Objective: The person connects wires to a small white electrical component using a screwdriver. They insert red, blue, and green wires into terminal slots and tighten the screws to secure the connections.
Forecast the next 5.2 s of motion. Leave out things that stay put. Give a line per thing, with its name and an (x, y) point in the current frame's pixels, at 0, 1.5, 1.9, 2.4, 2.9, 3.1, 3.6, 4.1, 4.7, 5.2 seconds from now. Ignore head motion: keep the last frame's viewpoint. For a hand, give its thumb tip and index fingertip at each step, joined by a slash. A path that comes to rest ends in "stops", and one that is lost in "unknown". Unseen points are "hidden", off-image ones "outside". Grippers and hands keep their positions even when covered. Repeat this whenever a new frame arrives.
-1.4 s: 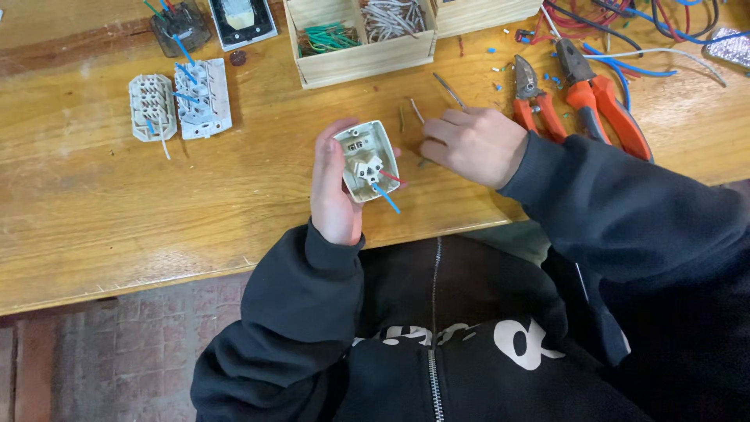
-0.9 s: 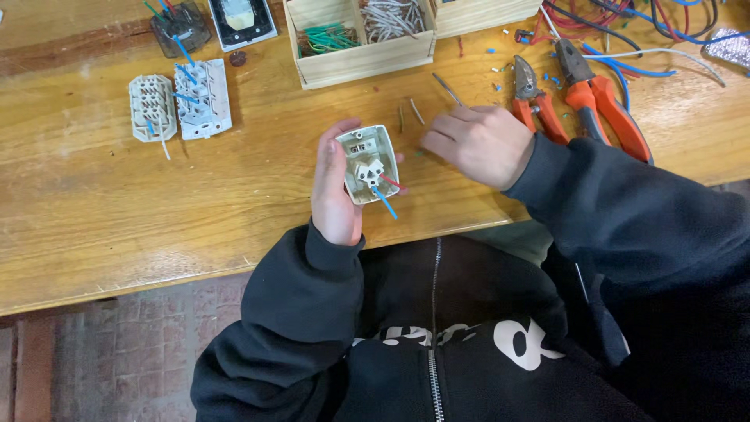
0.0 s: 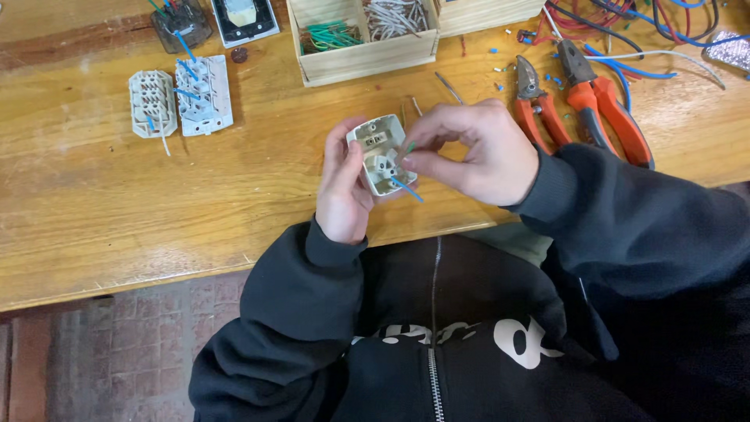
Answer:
short green wire: (410, 148) (390, 176) (391, 178) (391, 195) (394, 190) (395, 191) hidden hidden (393, 179) (398, 185)
orange-handled screwdriver: (464, 105) (464, 105) (464, 105) (464, 105) (464, 105) (504, 103) (475, 175) (467, 173) stops
left hand: (352, 142)/(360, 120) (356, 147)/(355, 131) (353, 149)/(350, 127) (396, 181)/(361, 127) (395, 170)/(363, 121) (396, 171)/(366, 122) (404, 170)/(374, 119) (403, 171)/(379, 121) (423, 190)/(377, 119) (417, 192)/(377, 119)
right hand: (406, 161)/(404, 149) (397, 179)/(405, 191) (385, 201)/(400, 189) (391, 216)/(409, 184) (479, 149)/(494, 119) (501, 123)/(503, 112) (463, 184)/(469, 169) (450, 180)/(460, 163) (463, 175)/(447, 169) (454, 174)/(465, 171)

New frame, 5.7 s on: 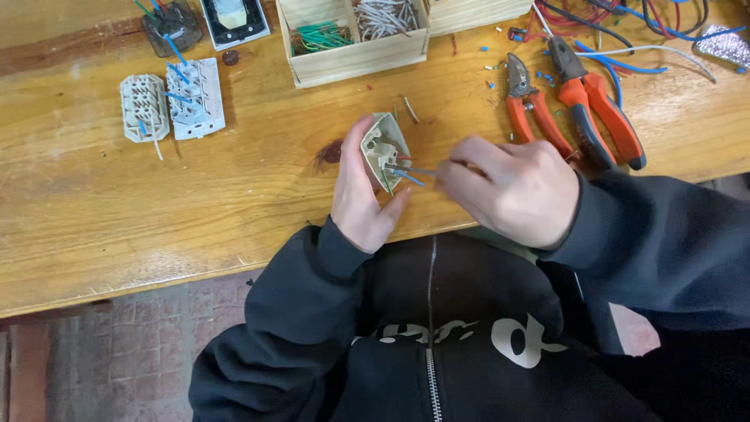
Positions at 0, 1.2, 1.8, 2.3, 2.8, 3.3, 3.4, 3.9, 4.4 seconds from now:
white electrical socket box: (384, 152) (381, 150) (380, 150) (377, 150) (377, 150) (377, 151) (387, 152) (370, 147) (375, 157)
orange-handled screwdriver: (439, 173) (451, 177) (445, 180) (443, 184) (446, 182) (440, 179) (446, 176) (482, 112) (458, 118)
left hand: (410, 187)/(375, 121) (405, 181)/(369, 115) (404, 184)/(377, 118) (403, 182)/(380, 116) (402, 180)/(383, 119) (399, 179)/(374, 115) (411, 186)/(372, 118) (405, 174)/(343, 113) (394, 169)/(351, 115)
right hand: (441, 172)/(451, 175) (445, 166)/(447, 176) (439, 184)/(445, 183) (447, 183)/(428, 178) (447, 181)/(421, 174) (428, 178)/(422, 177) (431, 182)/(427, 172) (472, 124)/(482, 122) (450, 99)/(455, 108)

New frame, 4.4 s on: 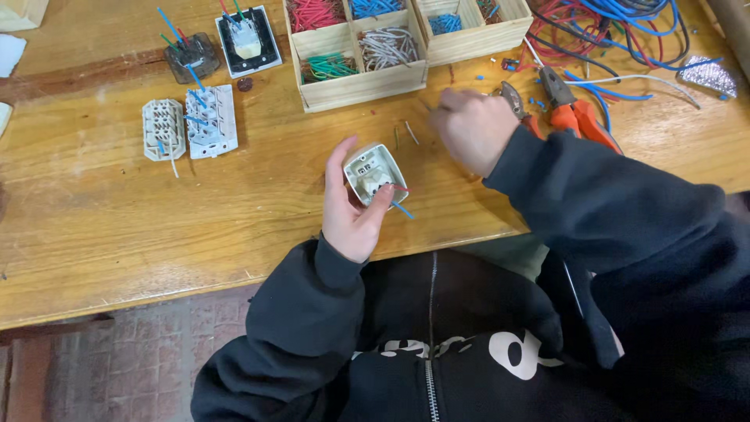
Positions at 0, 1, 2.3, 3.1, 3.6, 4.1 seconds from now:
white electrical socket box: (376, 176) (381, 180) (387, 186) (387, 174) stops
short white wire: (412, 132) (406, 156) (398, 157) (401, 166) (399, 174) (389, 190)
left hand: (394, 187)/(355, 138) (394, 188)/(370, 149) (399, 188)/(377, 152) (401, 186)/(364, 149) (401, 192)/(397, 192) (375, 187)/(373, 189)
right hand: (447, 124)/(452, 132) (407, 154)/(399, 150) (404, 156)/(397, 143) (403, 159)/(390, 149) (405, 163)/(393, 151) (400, 190)/(399, 194)

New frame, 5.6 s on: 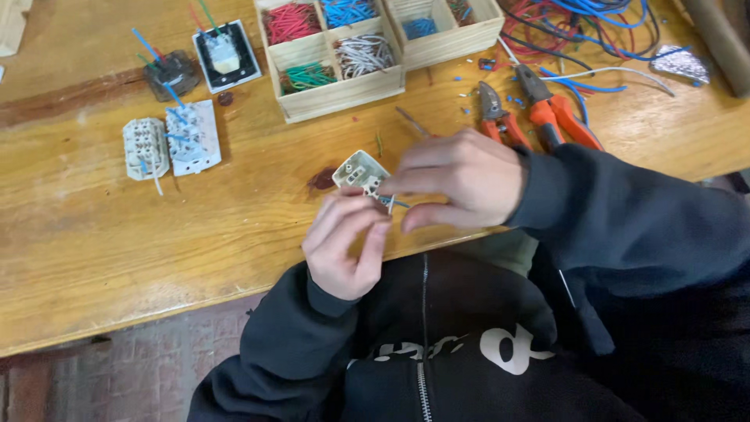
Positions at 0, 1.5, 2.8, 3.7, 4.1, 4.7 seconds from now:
white electrical socket box: (364, 182) (364, 182) (378, 190) (384, 193) (384, 197) (384, 199)
short green wire: (366, 210) (366, 210) (377, 220) (381, 222) (385, 226) (386, 228)
short white wire: (377, 191) (396, 193) (389, 178) (385, 175) hidden hidden
left hand: (382, 216)/(391, 219) (350, 201)/(358, 204) (387, 205)/(356, 152) (390, 209)/(370, 157) (401, 212)/(364, 156) (402, 214)/(361, 156)
right hand: (398, 225)/(380, 195) (405, 175)/(398, 179) (402, 166)/(390, 156) (399, 162)/(386, 151) (385, 184)/(375, 192) (387, 182)/(383, 187)

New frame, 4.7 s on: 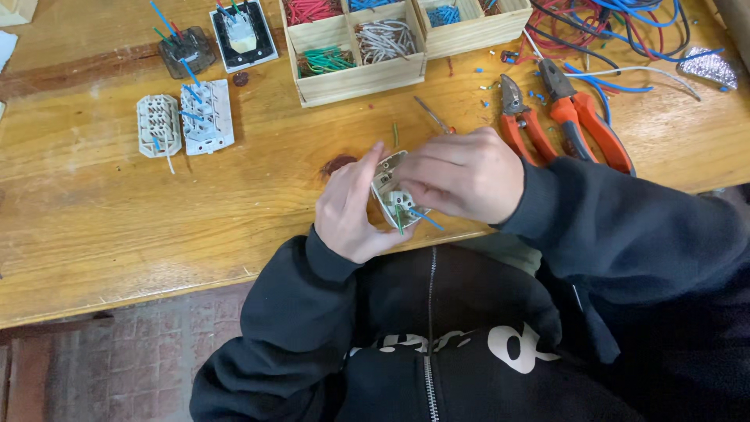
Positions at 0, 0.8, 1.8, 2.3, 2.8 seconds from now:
white electrical socket box: (400, 190) (398, 188) (405, 191) (414, 202) (411, 194)
short white wire: hidden hidden hidden (401, 184) (404, 169)
left hand: (416, 206)/(380, 145) (413, 202)/(376, 143) (423, 211)/(402, 177) (428, 220)/(425, 203) (418, 209)/(425, 203)

